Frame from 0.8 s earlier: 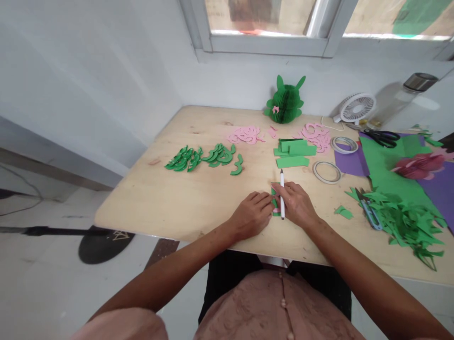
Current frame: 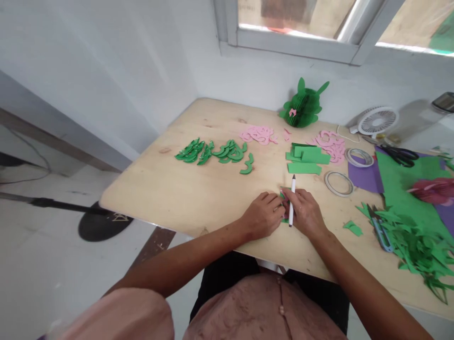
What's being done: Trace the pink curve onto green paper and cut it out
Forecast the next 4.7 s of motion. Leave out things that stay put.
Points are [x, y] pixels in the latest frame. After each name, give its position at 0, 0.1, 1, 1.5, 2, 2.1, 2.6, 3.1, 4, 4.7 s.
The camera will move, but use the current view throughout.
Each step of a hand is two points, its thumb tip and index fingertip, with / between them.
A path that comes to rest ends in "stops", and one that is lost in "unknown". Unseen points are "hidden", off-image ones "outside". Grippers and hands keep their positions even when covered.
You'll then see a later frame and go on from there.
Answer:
white marker pen: [292, 200] [293, 200] [293, 201] [294, 199] [294, 199] [294, 199] [294, 199] [293, 199] [315, 193] [302, 195]
right hand: [287, 203]/[280, 188] [288, 203]/[281, 189] [288, 204]/[280, 187] [288, 202]/[281, 187] [287, 201]/[281, 187] [287, 202]/[281, 186] [286, 201]/[281, 188] [287, 201]/[281, 186] [306, 186]/[299, 183] [289, 188]/[285, 182]

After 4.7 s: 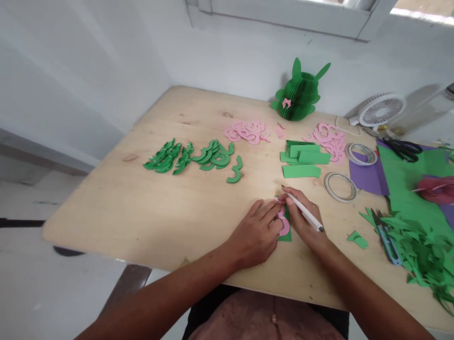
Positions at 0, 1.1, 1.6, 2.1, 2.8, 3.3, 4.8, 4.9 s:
white marker pen: [303, 209] [313, 201] [309, 197] stops

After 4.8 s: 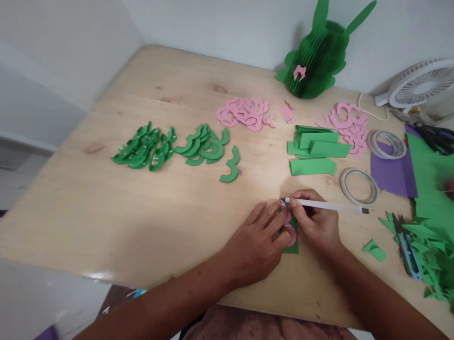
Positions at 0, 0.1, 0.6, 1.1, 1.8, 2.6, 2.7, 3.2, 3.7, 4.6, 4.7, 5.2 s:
right hand: [292, 200]/[291, 203] [292, 201]/[291, 203] [292, 200]/[292, 202] [291, 201]/[291, 203] [293, 203]/[292, 205] [294, 202]/[294, 206] [295, 202]/[295, 206] [295, 203]/[296, 207] stops

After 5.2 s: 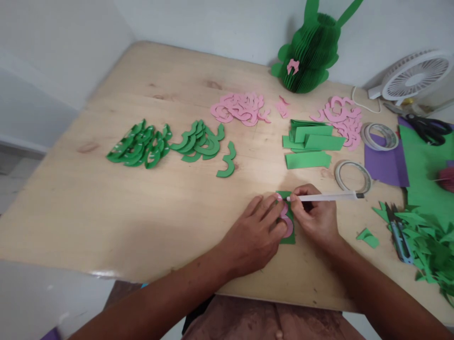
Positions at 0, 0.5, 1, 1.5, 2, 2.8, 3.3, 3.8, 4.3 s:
left hand: [278, 237]/[279, 227] [279, 237]/[280, 228] [279, 237]/[280, 228] [279, 237]/[281, 228] [279, 237]/[281, 227] [280, 236]/[282, 227] [280, 237]/[284, 226] [282, 237]/[290, 216] [282, 237]/[290, 216]

